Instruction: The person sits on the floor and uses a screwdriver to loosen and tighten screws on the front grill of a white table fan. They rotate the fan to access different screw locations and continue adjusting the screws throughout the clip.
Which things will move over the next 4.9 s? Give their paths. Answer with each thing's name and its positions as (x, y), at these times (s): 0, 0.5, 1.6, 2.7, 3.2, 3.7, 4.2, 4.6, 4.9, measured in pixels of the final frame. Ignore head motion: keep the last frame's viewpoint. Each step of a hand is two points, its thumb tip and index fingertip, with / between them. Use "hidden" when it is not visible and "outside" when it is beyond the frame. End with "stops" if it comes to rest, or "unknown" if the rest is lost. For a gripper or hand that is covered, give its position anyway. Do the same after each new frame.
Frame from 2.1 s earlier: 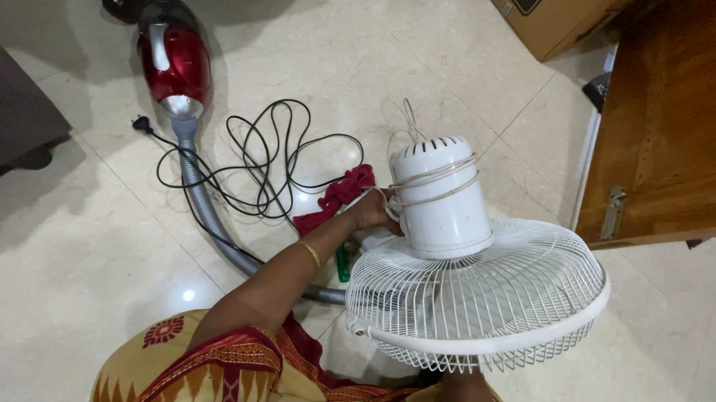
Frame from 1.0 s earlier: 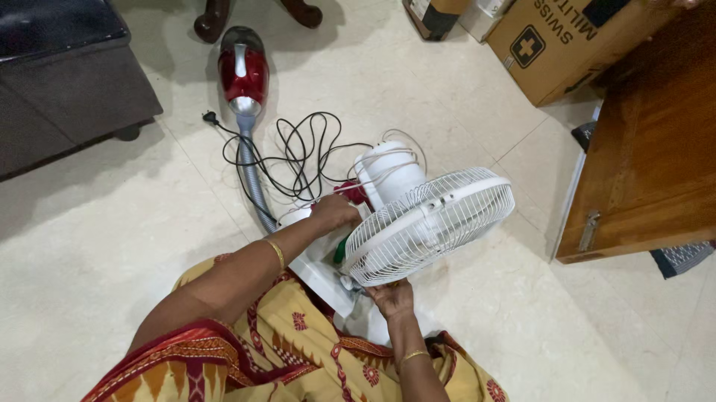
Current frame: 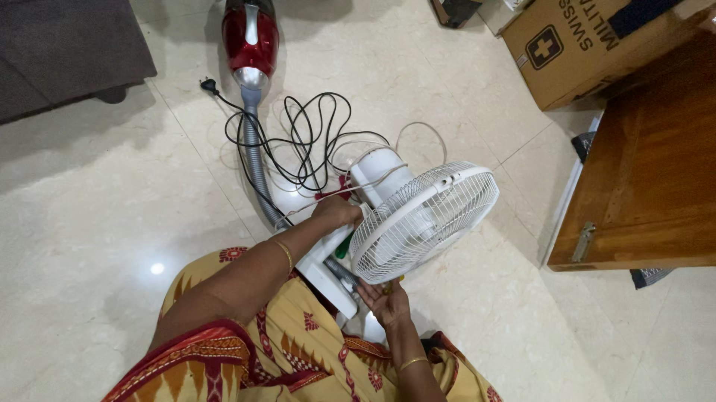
white table fan: (394, 217) (397, 223) (402, 258) (399, 276) (396, 287) (408, 274) (412, 273) (399, 263) (396, 258)
yellow-handled screwdriver: (390, 287) (396, 312) (534, 289) (395, 226) (412, 209) (393, 210) (372, 210) (353, 211) (349, 243)
left hand: (358, 223)/(351, 226) (363, 222)/(359, 221) (370, 229)/(373, 216) (392, 241)/(376, 223) (363, 214)/(341, 210) (415, 239)/(438, 235) (416, 220)/(427, 213) (349, 217)/(362, 210) (348, 248)/(360, 240)
right hand: (397, 275)/(376, 273) (394, 315)/(379, 316) (516, 297)/(509, 297) (419, 234)/(426, 224) (419, 247)/(436, 213) (428, 245)/(443, 216) (431, 239)/(448, 213) (424, 238)/(443, 202) (418, 274)/(420, 246)

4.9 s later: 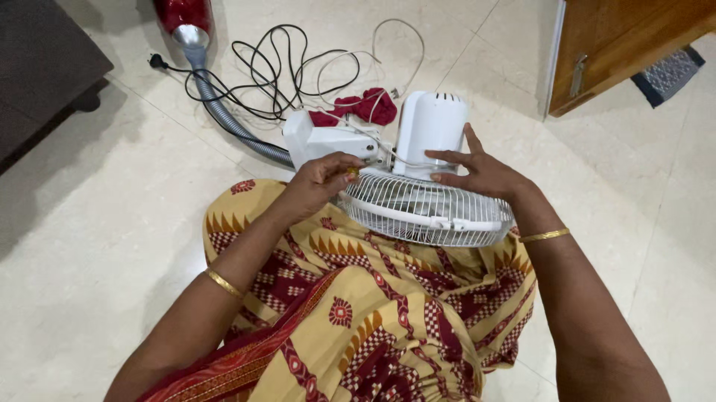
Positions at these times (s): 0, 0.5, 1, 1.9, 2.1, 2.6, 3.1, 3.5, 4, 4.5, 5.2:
yellow-handled screwdriver: (355, 172) (402, 224) (421, 221) (419, 210) (420, 210) (418, 211) (408, 210) (409, 213) (404, 213) stops
left hand: (355, 178)/(365, 165) (387, 231)/(396, 219) (400, 226)/(412, 218) (401, 212)/(414, 204) (397, 209)/(411, 203) (396, 216)/(413, 201) (388, 212)/(400, 200) (391, 216)/(398, 205) (389, 219)/(394, 200) (393, 213)/(394, 207) (391, 210)/(398, 200)
right hand: (435, 182)/(430, 153) (447, 177)/(445, 170) (449, 172)/(444, 168) (447, 170)/(447, 167) (442, 170)/(446, 163) (438, 174)/(462, 127) (432, 174)/(462, 128) (433, 172)/(459, 131) (433, 172)/(441, 169) (432, 172)/(437, 166) (430, 174)/(452, 136)

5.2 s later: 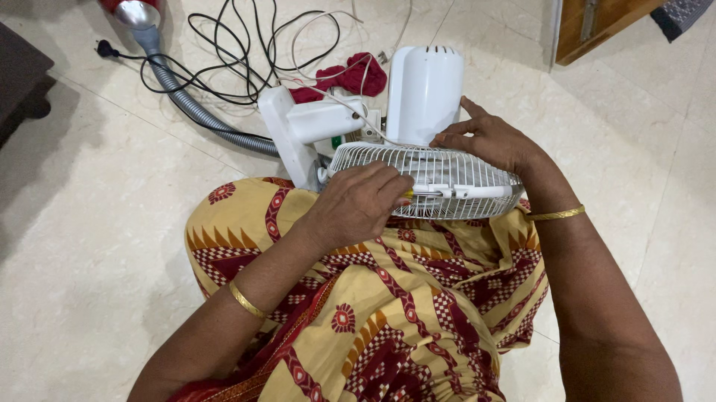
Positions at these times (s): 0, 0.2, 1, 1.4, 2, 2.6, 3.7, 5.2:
left hand: (399, 192)/(406, 181) (403, 198)/(404, 187) (405, 194)/(402, 189) (404, 204)/(399, 194) (403, 198)/(387, 210) (405, 205)/(387, 206) (398, 206)/(380, 215) (390, 209)/(392, 198)
right hand: (435, 147)/(455, 103) (436, 146)/(460, 98) (439, 145)/(439, 143) (434, 148)/(464, 96) (434, 148)/(463, 98) (431, 149)/(436, 131) (442, 147)/(442, 136) (446, 154)/(439, 149)

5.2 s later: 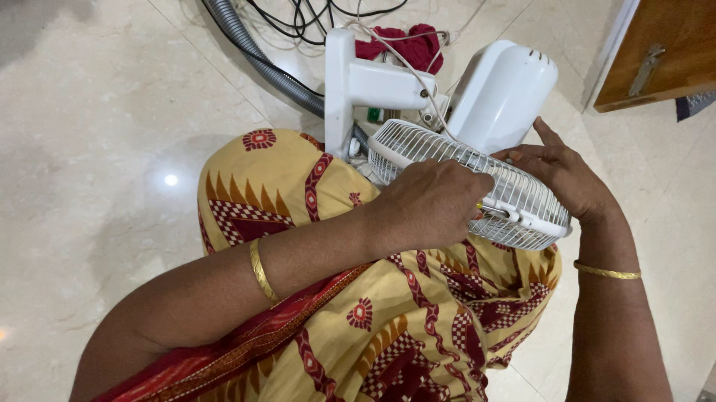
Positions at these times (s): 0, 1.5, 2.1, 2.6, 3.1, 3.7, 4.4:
yellow-handled screwdriver: (480, 207) (484, 207) (487, 206) (481, 206) (492, 208) (502, 213) (489, 208)
left hand: (465, 211)/(469, 199) (470, 208)/(480, 198) (475, 214)/(453, 208) (465, 216)/(469, 196) (459, 212)/(472, 198) (479, 205)/(472, 203) (453, 202)/(463, 198)
right hand: (512, 165)/(500, 157) (514, 162)/(502, 152) (516, 162)/(502, 152) (511, 158)/(511, 136) (516, 161)/(505, 152) stops

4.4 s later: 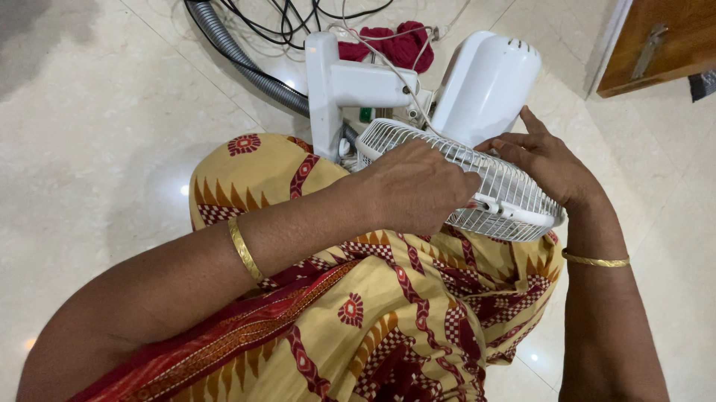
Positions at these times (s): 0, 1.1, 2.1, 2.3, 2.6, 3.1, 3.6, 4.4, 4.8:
yellow-handled screwdriver: (471, 200) (456, 198) (456, 192) (455, 192) (456, 197) (454, 197) (465, 198) stops
left hand: (435, 196)/(445, 191) (436, 202)/(445, 185) (459, 203)/(429, 204) (457, 201)/(429, 202) (455, 200)/(419, 204) (422, 201)/(435, 192) (433, 193)/(438, 184) (418, 196)/(429, 187) (437, 189)/(426, 185)
right hand: (498, 153)/(496, 142) (499, 153)/(516, 113) (498, 154)/(522, 113) (495, 155)/(487, 148) (494, 153)/(493, 137) (498, 152)/(523, 106) (501, 149)/(525, 105) (500, 145)/(523, 106) (497, 144)/(486, 144)

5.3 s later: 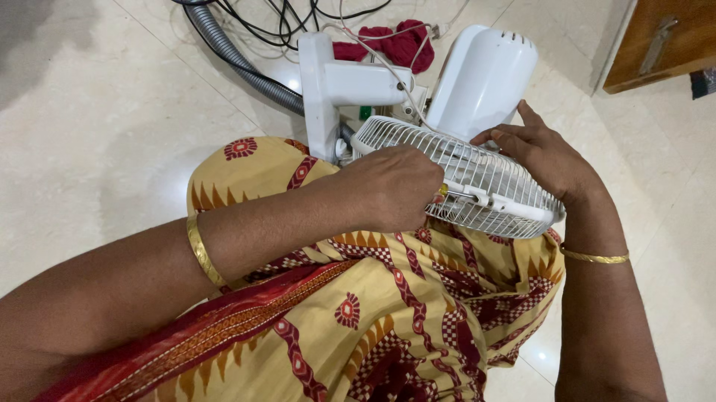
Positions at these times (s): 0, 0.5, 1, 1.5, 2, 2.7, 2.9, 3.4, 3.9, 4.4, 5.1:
yellow-handled screwdriver: (445, 191) (447, 188) (444, 190) (446, 190) (453, 188) (452, 194) (461, 199) stops
left hand: (400, 204)/(395, 207) (416, 189)/(423, 184) (432, 206)/(407, 202) (414, 197)/(419, 188) (431, 183)/(428, 175) (425, 194)/(429, 184) (433, 191)/(431, 185) (441, 196)/(432, 184) (437, 193)/(429, 185) (434, 188)/(426, 181) (437, 180)/(426, 178)
right hand: (494, 138)/(489, 130) (493, 138)/(482, 140) (495, 138)/(482, 141) (494, 138)/(480, 140) (495, 138)/(483, 140) (500, 136)/(484, 140) (503, 140)/(484, 144) (500, 141)/(483, 142) (497, 144)/(480, 143) (499, 142)/(483, 143) (504, 138)/(490, 129)

